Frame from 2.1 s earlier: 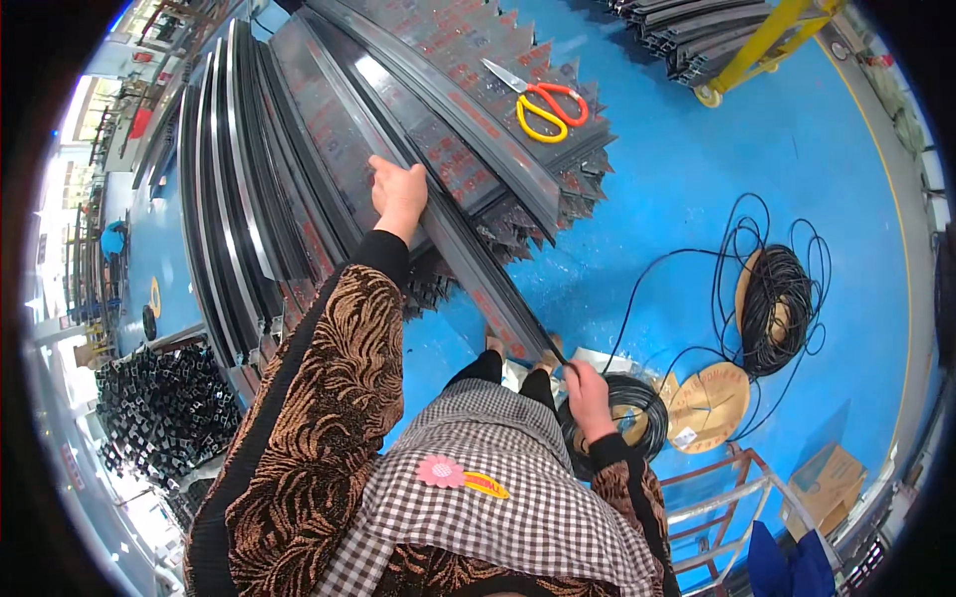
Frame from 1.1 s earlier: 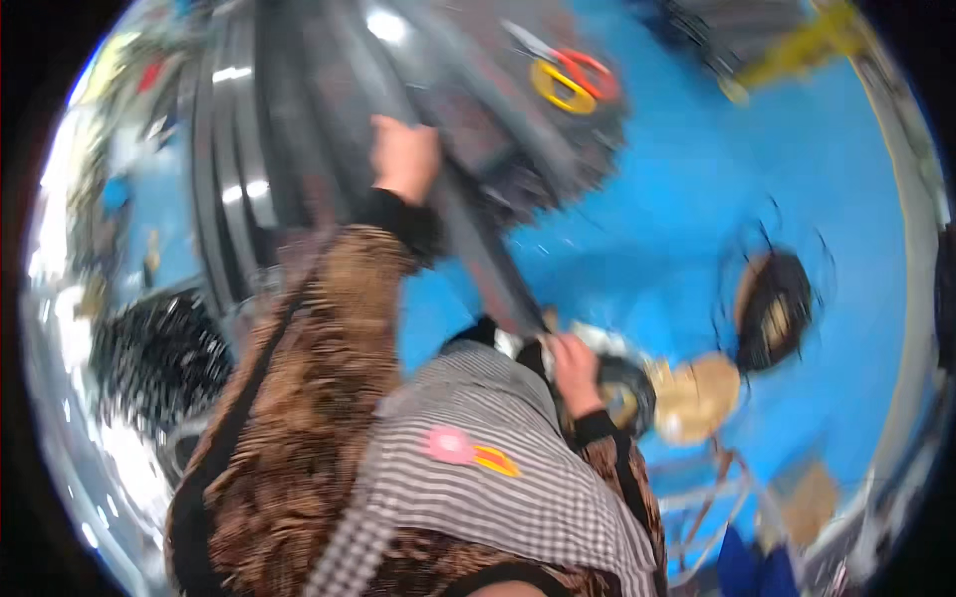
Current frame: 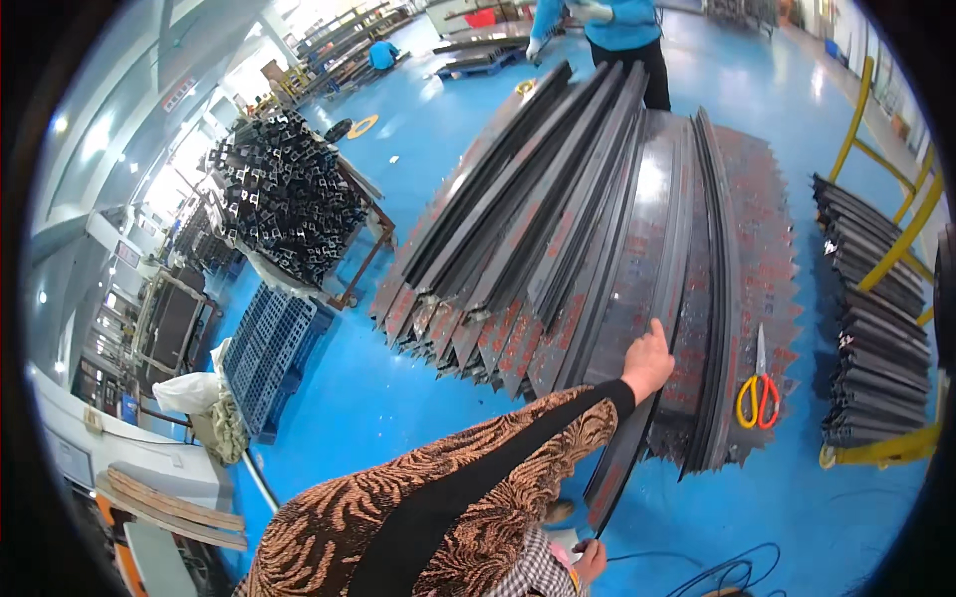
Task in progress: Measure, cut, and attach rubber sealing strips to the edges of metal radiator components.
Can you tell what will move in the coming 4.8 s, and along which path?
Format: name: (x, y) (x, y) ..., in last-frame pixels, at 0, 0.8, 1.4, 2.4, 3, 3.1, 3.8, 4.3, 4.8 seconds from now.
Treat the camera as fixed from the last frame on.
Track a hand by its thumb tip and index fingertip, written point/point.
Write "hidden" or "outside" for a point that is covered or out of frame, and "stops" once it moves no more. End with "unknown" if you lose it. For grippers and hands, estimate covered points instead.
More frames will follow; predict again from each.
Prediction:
long dark grey metal profile: (669, 306) (661, 328) (637, 372) (661, 321) (664, 313) (665, 310) (662, 310) (647, 302) (653, 300)
black rubber sealing strip: (596, 537) (579, 539) (571, 541) (579, 539) (584, 533) (582, 535) (576, 533) (568, 538) (574, 542)
left hand: (662, 354)/(650, 321) (656, 352)/(644, 323) (659, 343)/(644, 323) (658, 350)/(645, 317) (656, 353)/(642, 316) (656, 353)/(642, 317) (653, 352)/(638, 317) (626, 346)/(619, 316) (634, 348)/(626, 319)

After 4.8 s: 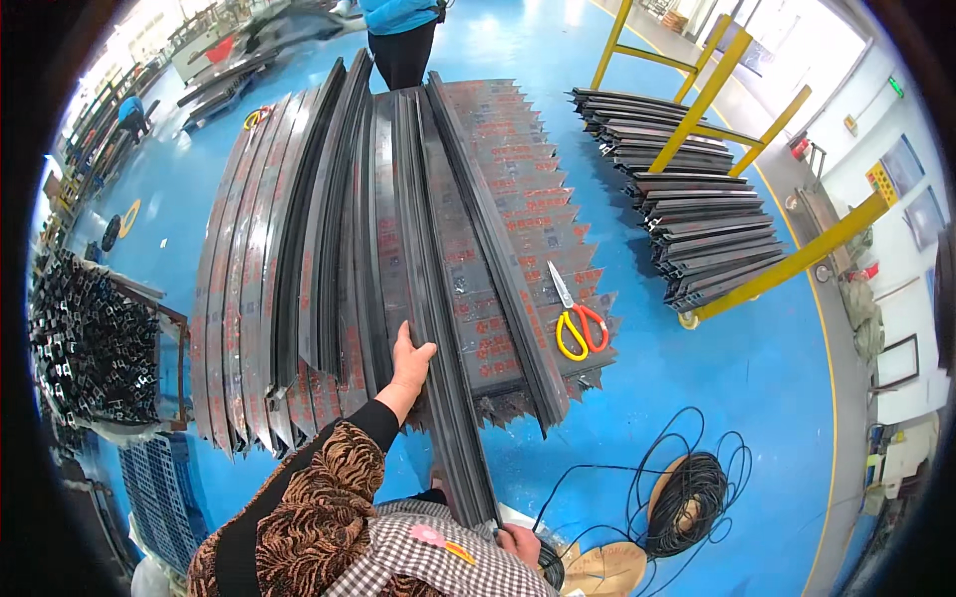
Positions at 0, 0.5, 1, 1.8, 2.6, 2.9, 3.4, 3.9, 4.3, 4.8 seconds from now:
long dark grey metal profile: (427, 291) (434, 277) (440, 337) (440, 337) (440, 337) (440, 337) (440, 337) (440, 337) (434, 290) (459, 274)
scissors with red and yellow handles: (575, 316) (575, 316) (570, 312) (613, 460) (529, 524) (531, 524) (608, 418) (578, 304) stops
black rubber sealing strip: (500, 527) (501, 505) (492, 506) (490, 505) (493, 505) (493, 506) (535, 519) (538, 490) (577, 352) (525, 359)
left hand: (430, 346)/(410, 320) (440, 323)/(413, 301) (445, 519)/(435, 502) (488, 513)/(489, 508) (488, 512)/(492, 505) (487, 513)/(491, 504) (525, 524)/(532, 515) (540, 492)/(543, 481) (476, 433)/(448, 408) (517, 436)/(482, 410)
right hand: (500, 533)/(501, 527) (517, 494)/(517, 490) (579, 325)/(578, 304) (593, 472)/(596, 450) (537, 542)/(530, 519) (538, 541)/(532, 521) (602, 433)/(606, 413) (558, 383)/(557, 369) (558, 384)/(565, 376) (531, 380)/(544, 366)

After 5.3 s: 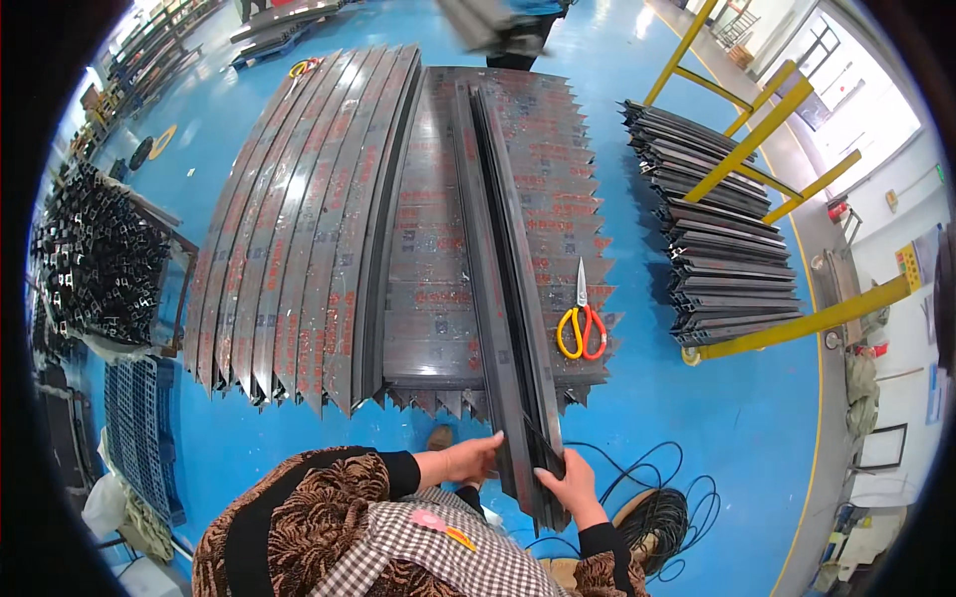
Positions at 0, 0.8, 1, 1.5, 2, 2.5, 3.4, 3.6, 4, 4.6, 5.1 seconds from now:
long dark grey metal profile: (487, 284) (490, 289) (495, 307) (487, 333) (685, 346) (741, 354) (762, 279) (759, 281) (736, 278) (729, 283) (741, 309)
long dark grey metal profile: (523, 284) (521, 284) (524, 303) (509, 325) (692, 343) (743, 361) (757, 302) (752, 307) (736, 313) stops
black rubber sealing strip: (556, 455) (567, 425) (578, 471) (610, 529) (722, 482) (756, 462) (767, 353) (741, 302) (729, 332) (713, 366) (712, 367)
left hand: (504, 443)/(507, 450) (490, 393)/(529, 414) (499, 393)/(533, 412) (528, 421)/(549, 429) (695, 415)/(708, 425) (741, 389)/(749, 401) (771, 267)/(766, 282) (767, 276)/(756, 284) (697, 271)/(691, 270) (668, 301)/(665, 294) (680, 301)/(680, 294)
right hand: (535, 470)/(555, 455) (528, 470)/(556, 445) (538, 511)/(565, 487) (564, 562)/(594, 535) (686, 544)/(706, 524) (733, 500)/(744, 489) (746, 296)/(751, 309) (738, 291)/(735, 303) (730, 330)/(726, 335) (717, 370)/(713, 376) (717, 372)/(713, 378)

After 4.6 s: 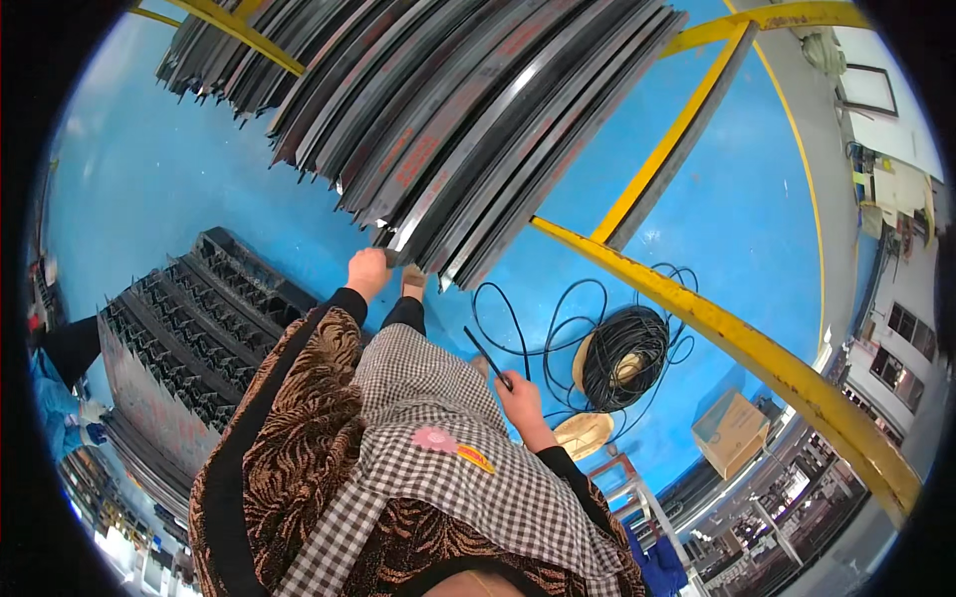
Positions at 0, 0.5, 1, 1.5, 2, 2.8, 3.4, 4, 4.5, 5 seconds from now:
long dark grey metal profile: (456, 127) (512, 147) (512, 147) (512, 147) (512, 147) (512, 147) hidden hidden hidden hidden
black rubber sealing strip: (491, 363) (491, 368) (511, 397) (467, 576) outside (424, 581) outside (366, 593) (366, 589) (342, 540)
left hand: (387, 271)/(378, 263) (396, 269)/(389, 258) (485, 429)/(496, 423) outside outside outside outside outside outside/(370, 596) (339, 573)/(336, 572)
right hand: (494, 382)/(500, 376) (496, 384)/(501, 379) (523, 379)/(522, 371) (697, 339)/(700, 331) (539, 504)/(529, 491) (580, 449)/(583, 441) outside (381, 593)/(375, 589) (379, 588)/(374, 584) (350, 546)/(353, 540)

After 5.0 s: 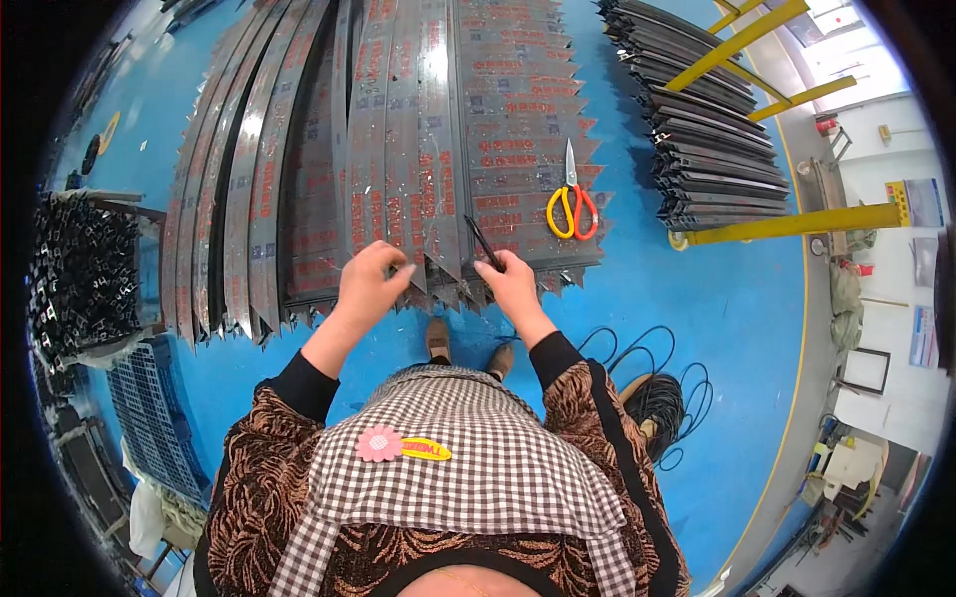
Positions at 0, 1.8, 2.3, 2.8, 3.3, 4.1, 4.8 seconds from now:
black rubber sealing strip: (487, 249) (500, 262) (543, 272) (574, 285) (610, 315) (588, 426) (521, 330)
grey metal profile with red-printed film: (439, 112) (483, 108) (508, 121) (517, 116) (517, 116) (508, 148) (516, 151)
left hand: (415, 275)/(407, 271) (503, 160)/(486, 154) (517, 164)/(498, 149) (586, 301)/(593, 296) (621, 326)/(621, 324) (502, 228)/(519, 226) (536, 231)/(545, 229)
right hand: (484, 266)/(490, 268) (505, 275)/(522, 274) (533, 279)/(544, 279) (549, 309)/(543, 303) (595, 336)/(594, 320) (574, 439)/(578, 427) (521, 345)/(525, 340)

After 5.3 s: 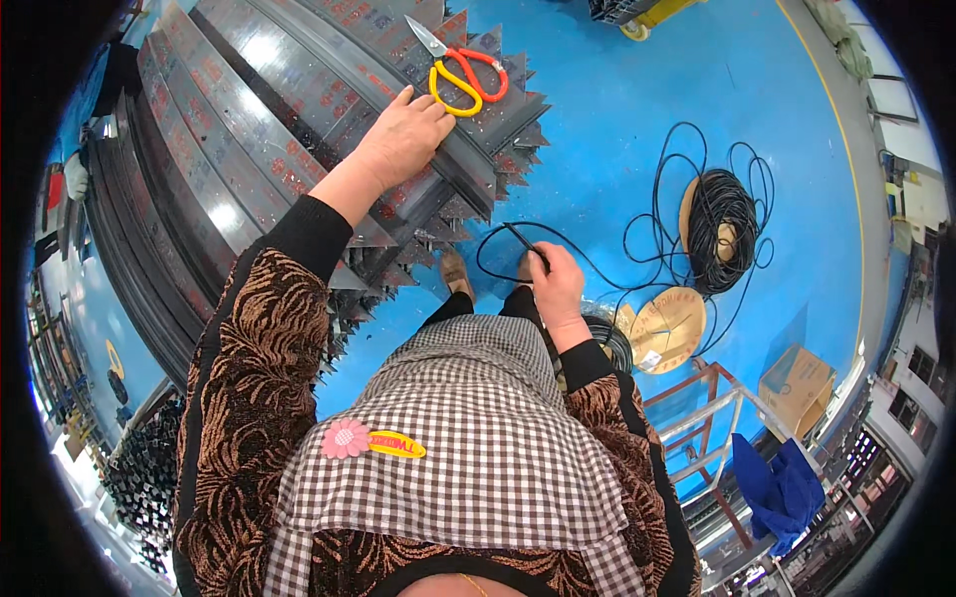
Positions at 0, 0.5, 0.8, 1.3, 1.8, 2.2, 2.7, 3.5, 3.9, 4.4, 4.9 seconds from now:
black rubber sealing strip: (529, 246) (508, 236) (502, 231) (513, 239) (512, 241) (514, 240) (512, 241) (561, 274) (569, 274) (502, 231) (501, 230)
grey metal profile with red-printed film: (358, 75) (363, 75) (364, 77) (368, 78) (372, 80) (378, 87) (381, 106) (413, 117) stops
left hand: (434, 133)/(442, 123) (434, 131)/(442, 122) (434, 132)/(442, 123) (429, 138)/(442, 122) (426, 137)/(441, 121) (427, 134)/(441, 120) (428, 141)/(450, 119) (490, 246)/(472, 206) (510, 303)/(510, 288) (486, 298)/(485, 289) (480, 301)/(482, 295)
right hand: (529, 256)/(532, 247) (516, 251)/(519, 242) (504, 238)/(509, 232) (514, 248)/(517, 238) (510, 249)/(513, 239) (510, 248)/(514, 239) (509, 252)/(511, 242) (564, 285)/(564, 280) (570, 285)/(568, 276) (513, 233)/(504, 236) (505, 237)/(505, 235)

